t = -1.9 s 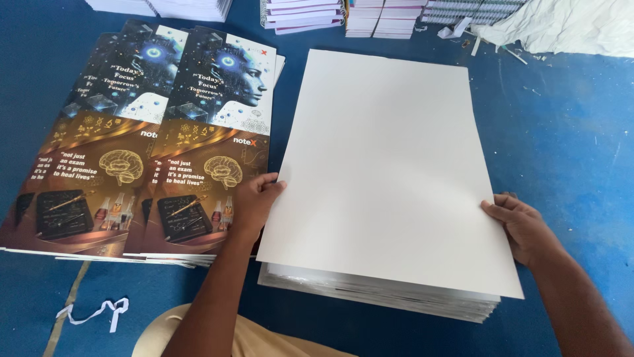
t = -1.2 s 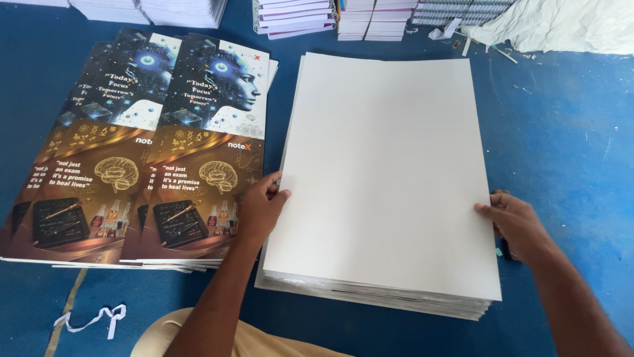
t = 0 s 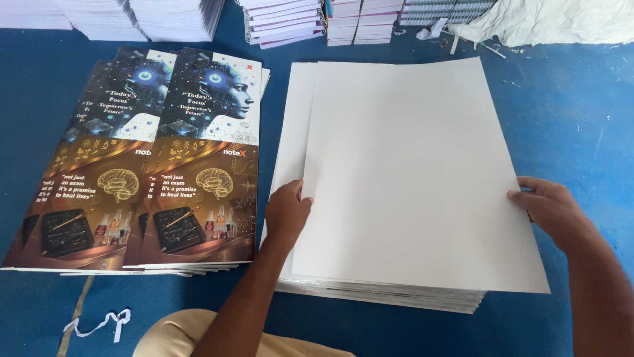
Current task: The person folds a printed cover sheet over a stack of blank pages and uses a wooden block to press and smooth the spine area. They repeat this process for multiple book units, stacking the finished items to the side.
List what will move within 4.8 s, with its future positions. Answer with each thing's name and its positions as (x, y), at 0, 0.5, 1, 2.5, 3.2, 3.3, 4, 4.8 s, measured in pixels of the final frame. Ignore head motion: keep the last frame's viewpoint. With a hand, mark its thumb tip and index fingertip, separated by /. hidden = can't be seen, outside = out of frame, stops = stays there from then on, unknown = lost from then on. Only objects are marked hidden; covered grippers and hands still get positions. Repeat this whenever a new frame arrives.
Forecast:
printed cover sheet with white inside: (410, 171) (420, 172) (428, 172) (435, 171) (430, 171) (430, 172) (422, 172) (415, 153)
left hand: (311, 200)/(300, 183) (321, 204)/(307, 185) (326, 203)/(314, 186) (328, 204)/(323, 193) (331, 197)/(331, 195) (334, 196)/(334, 196) (337, 199)/(340, 174) (342, 172)/(336, 176)
right hand: (510, 192)/(515, 183) (520, 197)/(531, 176) (532, 197)/(543, 176) (538, 183)/(550, 159) (502, 161)/(520, 147) (495, 161)/(512, 147) (453, 156)/(443, 133) (402, 165)/(394, 146)

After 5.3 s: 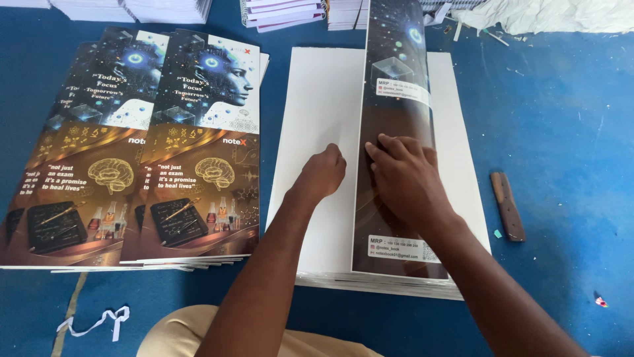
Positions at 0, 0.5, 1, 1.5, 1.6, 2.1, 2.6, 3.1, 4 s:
printed cover sheet with white inside: (398, 137) (391, 136) (389, 137) (386, 139) (386, 139) (384, 138) (384, 142) (382, 145) (380, 150)
left hand: (340, 157)/(334, 162) (343, 141)/(338, 156) (343, 142)/(344, 150) (351, 152)/(342, 164) (352, 151)/(342, 163) (350, 149)/(341, 162) (350, 152)/(330, 153) (345, 159)/(325, 175) (339, 166)/(330, 165)
right hand: (375, 166)/(370, 145) (364, 171)/(361, 150) (363, 171)/(360, 152) (360, 175)/(357, 159) (360, 175)/(356, 159) (404, 130)/(414, 107) (400, 139)/(413, 113) (394, 143)/(408, 116) (385, 150)/(399, 123)

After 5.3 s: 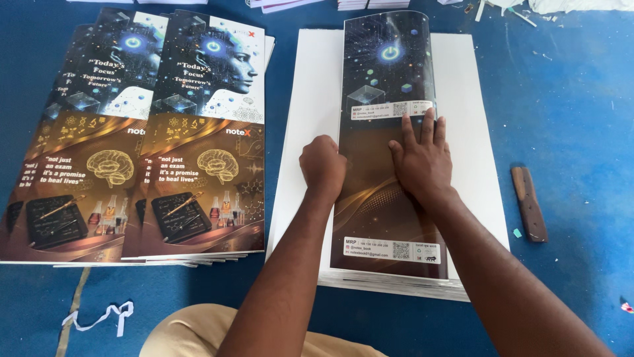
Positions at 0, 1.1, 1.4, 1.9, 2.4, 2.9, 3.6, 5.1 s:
left hand: (337, 156)/(335, 151) (374, 184)/(356, 146) (374, 184)/(355, 139) (372, 185)/(370, 129) (371, 184)/(370, 130) (373, 198)/(368, 129) stops
right hand: (392, 142)/(406, 115) (390, 146)/(404, 122) (389, 146)/(417, 120) (383, 147)/(414, 122) (381, 147)/(413, 122) (378, 148)/(409, 123) (380, 146)/(411, 122) (503, 196)/(519, 183)

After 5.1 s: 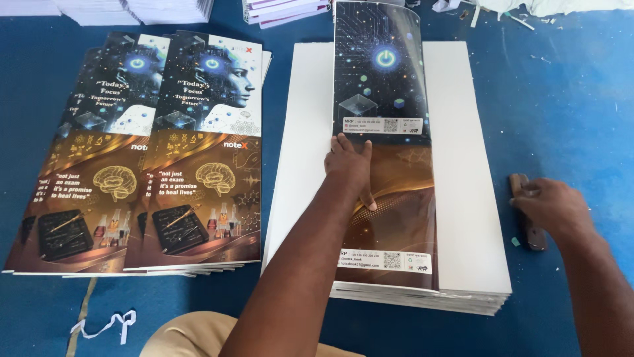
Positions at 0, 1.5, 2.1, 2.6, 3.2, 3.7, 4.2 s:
dark wooden block: (527, 211) (420, 181) (425, 176) (425, 155) (428, 154) (429, 138) (429, 131)
right hand: (512, 203)/(529, 189) (425, 190)/(418, 169) (427, 182)/(422, 165) (428, 162)/(422, 142) (430, 161)/(424, 142) (431, 146)/(426, 127) (429, 138)/(426, 118)

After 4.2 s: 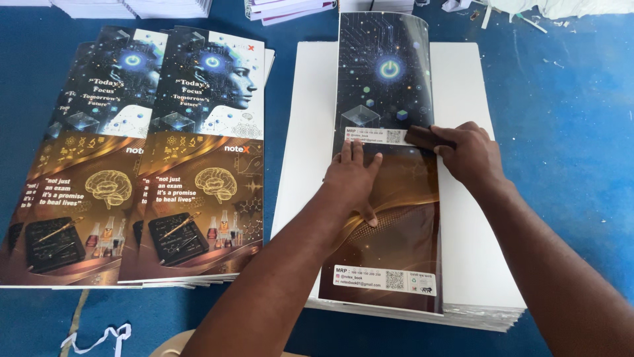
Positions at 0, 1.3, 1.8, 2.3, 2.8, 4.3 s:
dark wooden block: (439, 143) (434, 112) (434, 104) (432, 95) (432, 85) (434, 61)
right hand: (438, 148)/(434, 127) (435, 119)/(435, 101) (434, 111)/(436, 91) (433, 105)/(433, 87) (433, 93)/(436, 76) (431, 68)/(438, 53)

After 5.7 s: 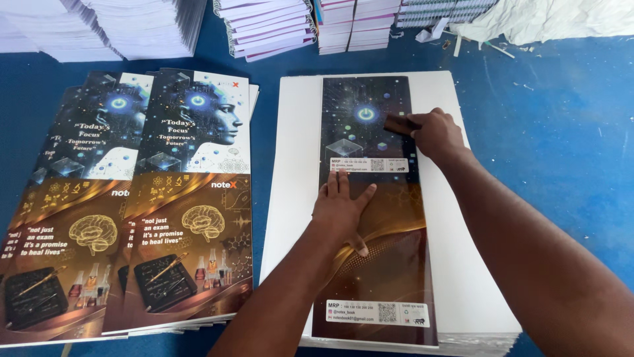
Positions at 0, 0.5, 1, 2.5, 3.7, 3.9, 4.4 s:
dark wooden block: (410, 128) (411, 142) (411, 153) (415, 181) (418, 202) (417, 208) (417, 218)
left hand: (362, 258)/(373, 183) (362, 259)/(373, 184) (362, 259)/(374, 183) (363, 261)/(373, 183) (365, 257)/(369, 191) (364, 258)/(369, 195) (364, 259)/(370, 200)
right hand: (414, 133)/(410, 117) (416, 147)/(411, 132) (417, 157)/(411, 141) (424, 185)/(412, 168) (425, 205)/(414, 187) (425, 210)/(413, 191) (426, 220)/(413, 201)

